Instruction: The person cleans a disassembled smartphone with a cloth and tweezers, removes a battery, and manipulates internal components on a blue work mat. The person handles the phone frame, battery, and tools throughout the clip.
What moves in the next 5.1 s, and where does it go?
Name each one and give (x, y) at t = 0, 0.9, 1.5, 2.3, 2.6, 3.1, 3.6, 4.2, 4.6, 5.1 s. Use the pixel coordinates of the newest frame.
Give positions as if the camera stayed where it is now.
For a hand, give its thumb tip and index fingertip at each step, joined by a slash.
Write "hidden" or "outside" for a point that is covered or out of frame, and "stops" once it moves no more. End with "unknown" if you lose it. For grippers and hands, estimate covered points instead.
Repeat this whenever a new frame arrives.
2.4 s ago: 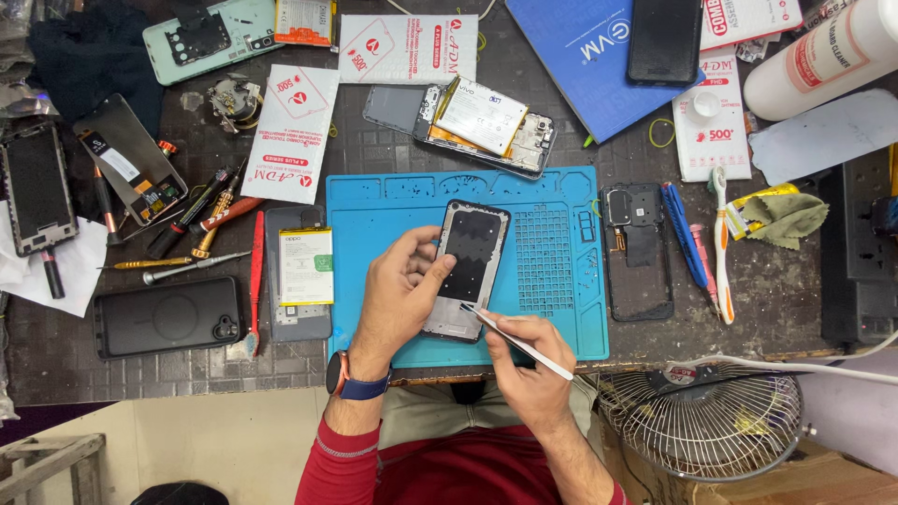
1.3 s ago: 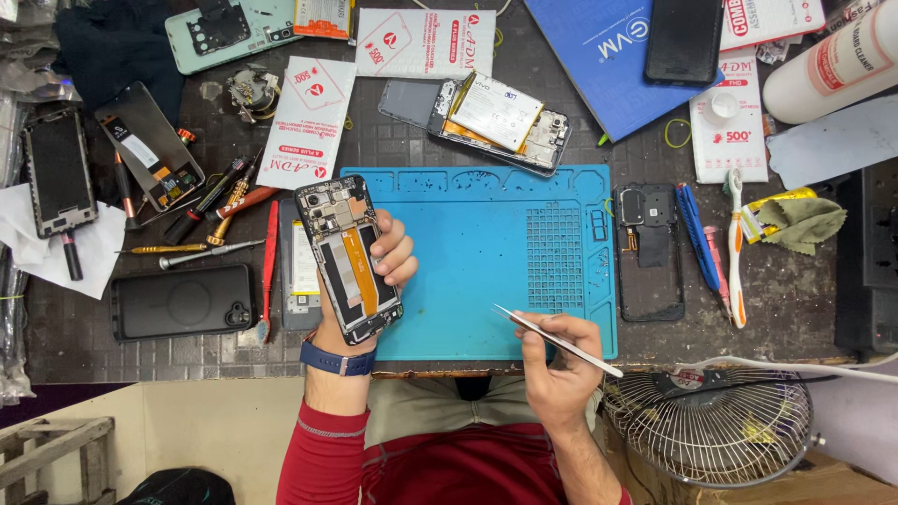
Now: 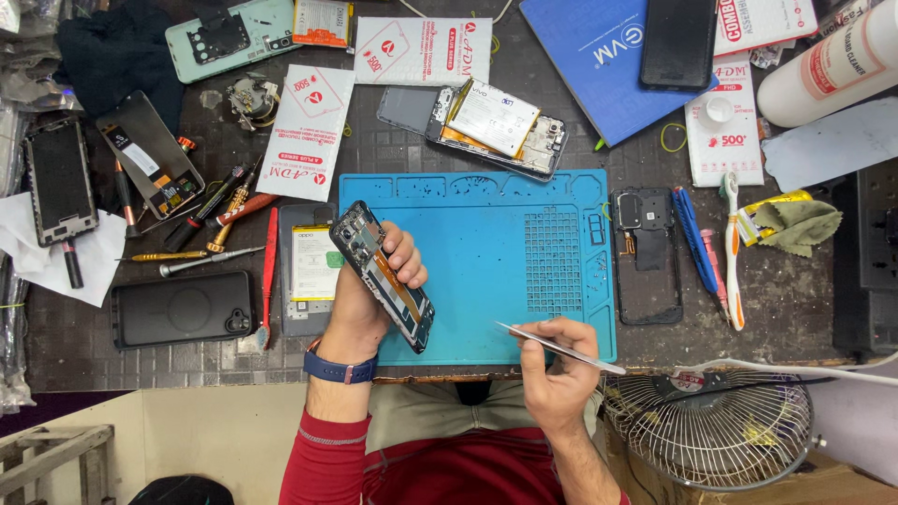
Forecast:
black and silver phone frame: (383, 276) (390, 275) (428, 274) (441, 282) (437, 285) (440, 283) (459, 272) (461, 272) stops
left hand: (368, 229)/(386, 252) (374, 230)/(399, 249) (416, 253)/(431, 241) (442, 261)/(449, 247) (440, 262)/(446, 249) (441, 258)/(447, 244) (435, 241)/(429, 212) (438, 242)/(433, 214) stops
right hand: (529, 338)/(546, 328) (547, 346)/(547, 341) (543, 346)/(544, 340) stops

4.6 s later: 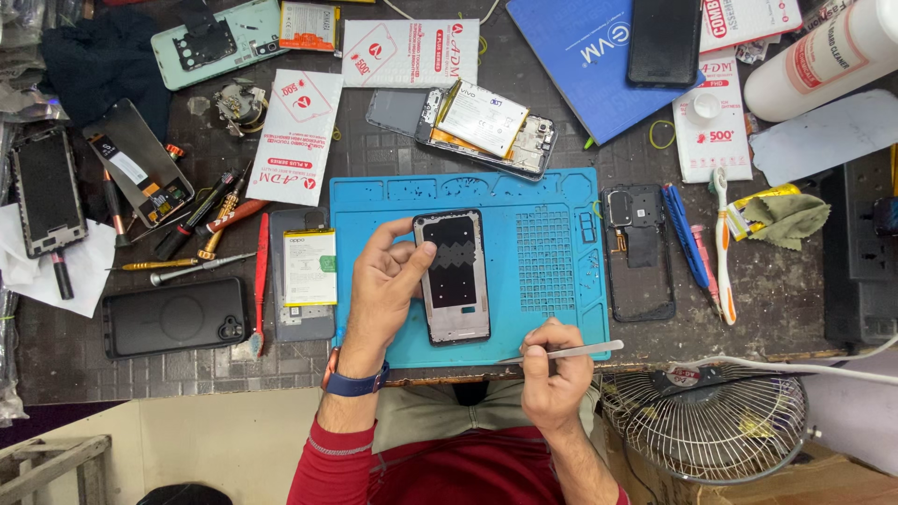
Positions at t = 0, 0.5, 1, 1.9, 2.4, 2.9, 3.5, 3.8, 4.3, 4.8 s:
metal tweezers: (561, 353) (562, 353) (561, 355) (548, 340) (569, 332) (571, 289) (582, 274) (584, 275) (584, 279) (572, 290)
left hand: (428, 247)/(423, 223) (433, 249)/(424, 220) (435, 252)/(426, 228) (454, 275)/(438, 220) (448, 269)/(450, 226) (472, 254)/(495, 219) (486, 257)/(509, 222) stops
right hand: (533, 344)/(534, 340) (531, 344)/(534, 340) (533, 344)/(534, 340) (515, 324)/(531, 314) (539, 320)/(548, 310) (542, 292)/(548, 284) (549, 274)/(559, 265) (552, 275)/(561, 266) (550, 277)/(560, 271) (537, 285)/(549, 279)

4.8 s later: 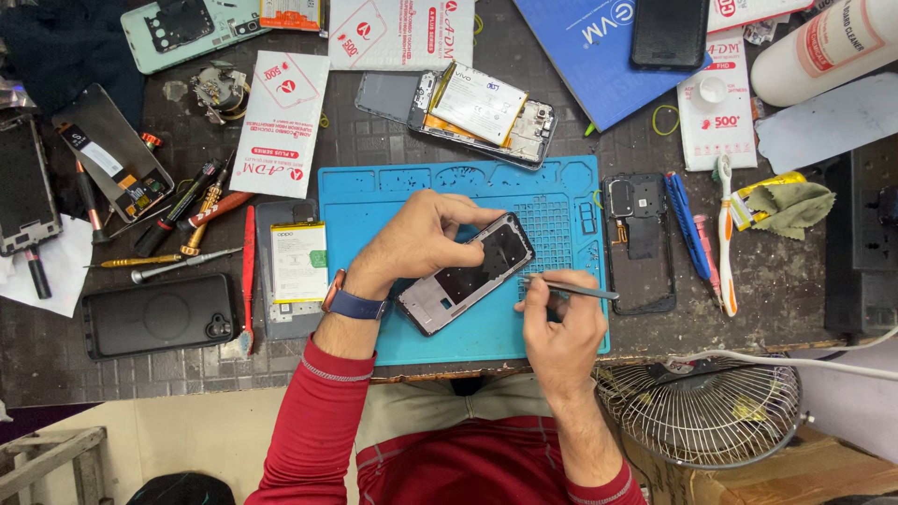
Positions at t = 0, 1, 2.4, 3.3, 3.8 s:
metal tweezers: (571, 288) (548, 298) (527, 315) (542, 304) (603, 284)
right hand: (535, 282)/(547, 275) (516, 292)/(523, 289) (496, 305)/(505, 301) (511, 299)/(519, 294) (567, 275)/(575, 270)

